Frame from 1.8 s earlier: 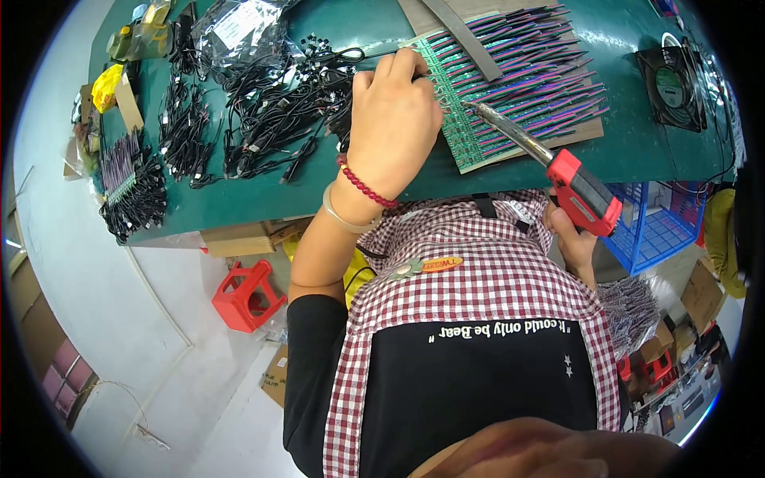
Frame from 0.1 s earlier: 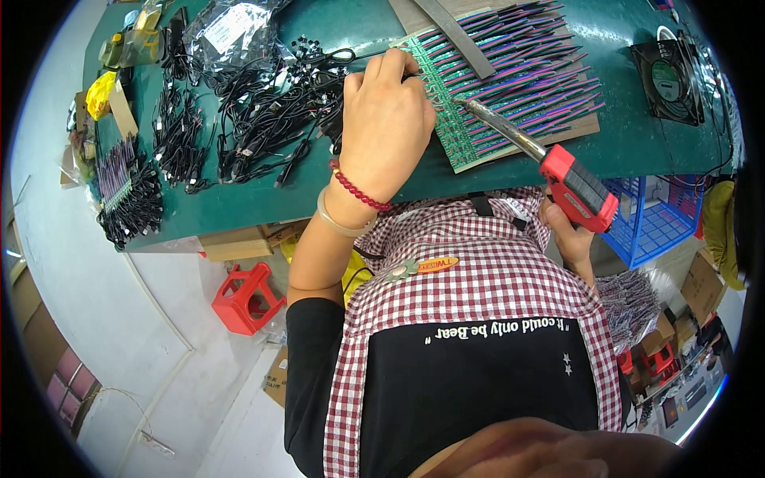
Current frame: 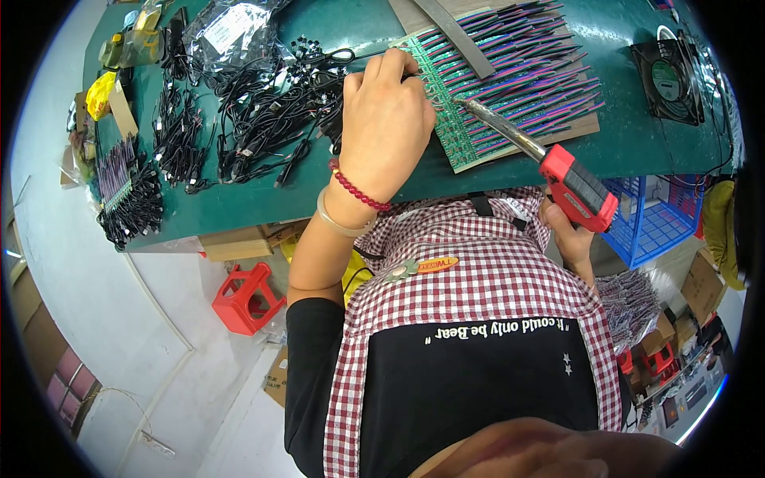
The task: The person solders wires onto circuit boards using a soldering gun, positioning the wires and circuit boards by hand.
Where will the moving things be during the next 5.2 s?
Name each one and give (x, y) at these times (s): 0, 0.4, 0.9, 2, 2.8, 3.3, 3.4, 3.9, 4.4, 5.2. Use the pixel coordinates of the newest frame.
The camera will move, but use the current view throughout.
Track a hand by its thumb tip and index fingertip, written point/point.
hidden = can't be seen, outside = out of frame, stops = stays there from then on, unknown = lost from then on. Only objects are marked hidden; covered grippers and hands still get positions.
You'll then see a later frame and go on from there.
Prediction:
red soldering gun: (568, 180) (568, 182) (568, 182) (571, 188) (738, 224) (718, 146) (727, 169) (729, 198) (550, 80) (565, 92)
bundled black USB cable: (335, 129) (335, 129) hidden (335, 133) (354, 147) (367, 157) stops
bundled black USB cable: hidden hidden hidden hidden hidden hidden hidden (284, 152) (435, 169) (447, 161)
right hand: (548, 208)/(551, 184) (548, 209)/(550, 185) (547, 209)/(550, 186) (544, 218)/(549, 192) (726, 227)/(725, 196) (707, 145)/(704, 148) (712, 155)/(708, 153) (708, 191)/(708, 164) (499, 131)/(509, 104) (509, 145)/(521, 96)

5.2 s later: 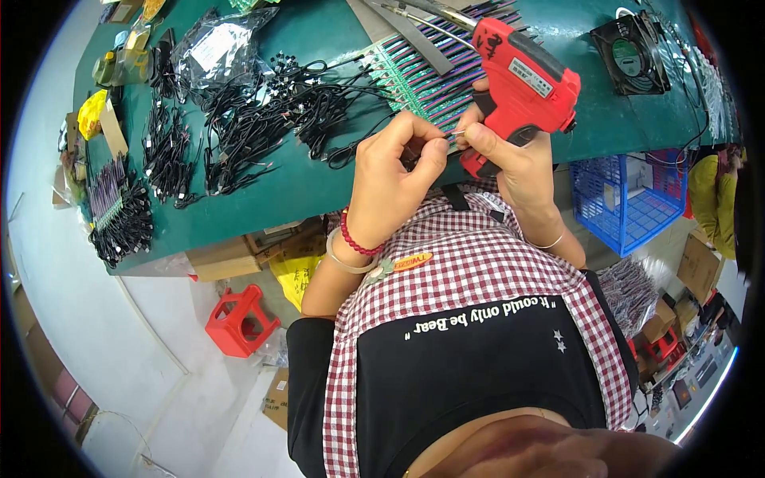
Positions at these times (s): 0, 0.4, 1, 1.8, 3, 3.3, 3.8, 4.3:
red soldering gun: (516, 74) (510, 74) (512, 98) (540, 94) (545, 167) (543, 172) (547, 177) (550, 181)
bundled black USB cable: (414, 153) (416, 160) (432, 163) (400, 165) (383, 129) (385, 131) stops
left hand: (443, 147)/(433, 146) (445, 149)/(437, 149) (447, 153)/(443, 150) (424, 154)/(419, 154) (394, 121)/(391, 117) stops
right hand: (469, 129)/(477, 85) (462, 127)/(465, 107) (470, 147)/(479, 121) (501, 135)/(509, 102) (529, 196)/(521, 176) (523, 204)/(522, 187) (523, 209)/(524, 187) (526, 213)/(525, 194)

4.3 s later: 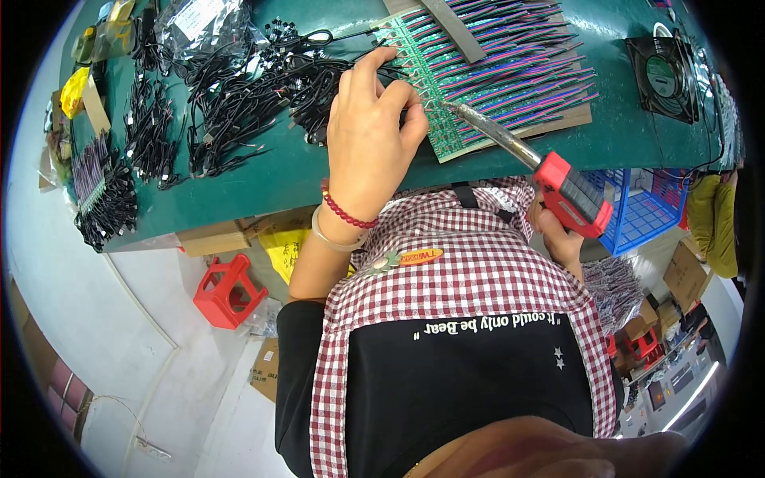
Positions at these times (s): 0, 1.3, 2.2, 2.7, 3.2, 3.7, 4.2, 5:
red soldering gun: (564, 188) (564, 192) (566, 192) (585, 183) (615, 166) (619, 147) (629, 127) (557, 82)
bundled black USB cable: (402, 117) (331, 144) (330, 144) (325, 151) (342, 148) stops
bundled black USB cable: hidden hidden hidden hidden (238, 95) (151, 144) (220, 136) (425, 145)
left hand: (411, 106)/(406, 102) (412, 111)/(409, 110) (412, 111)/(406, 113) (405, 119)/(402, 113) (241, 96)/(237, 88) (122, 143)/(127, 133) (363, 95)/(360, 89) (453, 133)/(443, 128)
right hand: (536, 217)/(537, 196) (533, 219)/(537, 197) (536, 219)/(540, 195) (560, 208)/(554, 179) (591, 187)/(581, 158) (600, 167)/(588, 141) (577, 157)/(582, 109) (495, 137)/(495, 115)

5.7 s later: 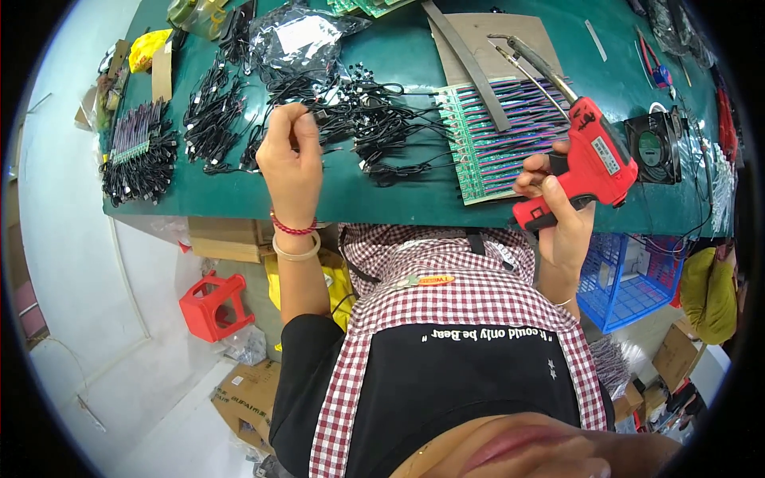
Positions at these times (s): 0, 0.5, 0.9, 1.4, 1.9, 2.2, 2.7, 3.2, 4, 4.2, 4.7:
red soldering gun: (594, 151) (561, 124) (547, 135) (571, 148) (562, 156) (560, 157) (566, 231) (556, 241) (561, 247) (560, 250) (552, 251)
bundled black USB cable: (295, 139) (466, 171) (463, 181) (460, 193) (469, 186) (473, 194) hidden hidden (380, 159) (380, 148) (386, 130)
left hand: (313, 118)/(314, 120) (471, 162)/(475, 157) (475, 179)/(478, 178) (475, 185)/(469, 185) (486, 194)/(480, 189) (477, 197)/(475, 189) (446, 169)/(445, 164) (447, 164)/(444, 158) (447, 163)/(446, 157) (449, 164)/(451, 157) (455, 162)/(455, 159)
right hand: (549, 178)/(556, 143) (514, 159)/(517, 145) (508, 175)/(515, 160) (526, 176)/(539, 146) (511, 187)/(517, 170) (515, 189)/(526, 158) (550, 254)/(538, 231) (536, 266)/(531, 252) (537, 270)/(535, 263) (535, 273)/(534, 262) (527, 277)/(529, 264)

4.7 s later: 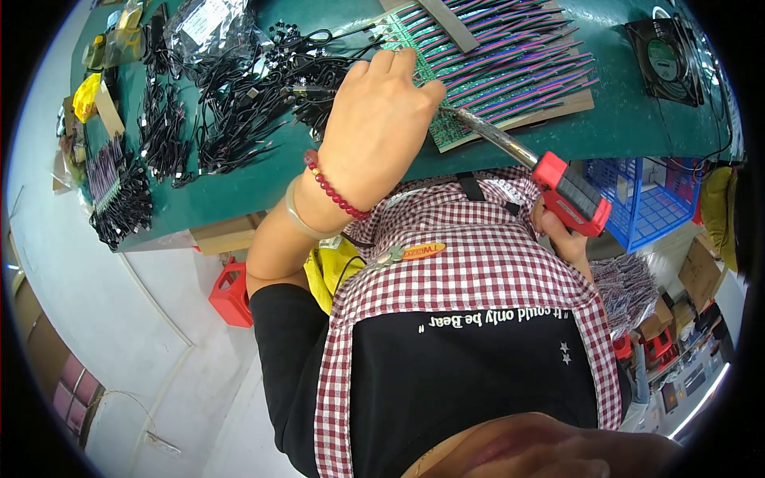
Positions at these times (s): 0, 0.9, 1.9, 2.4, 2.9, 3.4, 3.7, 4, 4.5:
red soldering gun: (562, 186) (572, 189) (612, 163) (622, 144) (555, 84) (550, 65) (551, 79) (559, 87) (622, 121)
bundled black USB cable: (316, 96) (319, 89) (344, 135) (344, 135) hidden hidden hidden hidden hidden
bundled black USB cable: hidden hidden (243, 154) (291, 120) (460, 130) (439, 129) (452, 141) (453, 150) (390, 137)
left hand: (419, 106)/(420, 101) (419, 106)/(421, 97) (249, 152)/(244, 144) (314, 98)/(314, 92) (473, 121)/(472, 127) (470, 114)/(460, 116) (467, 123)/(463, 123) (472, 136)/(461, 136) (409, 120)/(404, 120)
right hand: (536, 218)/(536, 203) (542, 218)/(541, 209) (591, 188)/(575, 151) (584, 169)/(570, 123) (499, 122)/(504, 108) (494, 119)/(509, 73) (492, 123)/(499, 93) (497, 131)/(511, 93) (579, 141)/(586, 103)

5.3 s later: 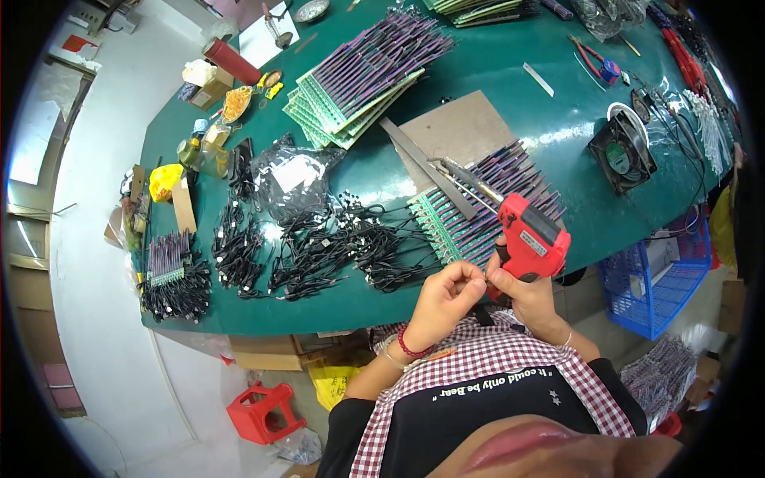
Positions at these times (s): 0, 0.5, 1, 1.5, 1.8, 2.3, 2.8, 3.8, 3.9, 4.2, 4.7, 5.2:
red soldering gun: (528, 233) (565, 235) (561, 286) (558, 299) (560, 300) (563, 300) (565, 301) (564, 305) (565, 304) (571, 297) (575, 274) (578, 248)
bundled black USB cable: (466, 287) (413, 260) (445, 266) (449, 264) (449, 263) (449, 261) (450, 262) (377, 278) (377, 278) (375, 277) (402, 284) (402, 284)
bundled black USB cable: hidden hidden hidden hidden hidden hidden hidden hidden hidden hidden (319, 283) (380, 267)
left hand: (482, 282)/(481, 279) (429, 269)/(428, 262) (442, 266)/(439, 261) (443, 267)/(439, 263) (443, 266)/(439, 262) (443, 264)/(439, 260) (445, 266)/(440, 260) (443, 264)/(441, 260) (443, 265)/(441, 260) (443, 267)/(440, 259) (319, 283)/(316, 279) (395, 260)/(391, 263)
right hand: (493, 273)/(499, 241) (552, 261)/(540, 244) (551, 313)/(540, 298) (542, 328)/(541, 314) (542, 328)/(542, 311) (545, 327)/(545, 312) (547, 330)/(546, 317) (545, 333)/(545, 317) (545, 333)/(544, 318) (549, 323)/(546, 303) (560, 297)/(551, 276) (539, 280)/(541, 249)

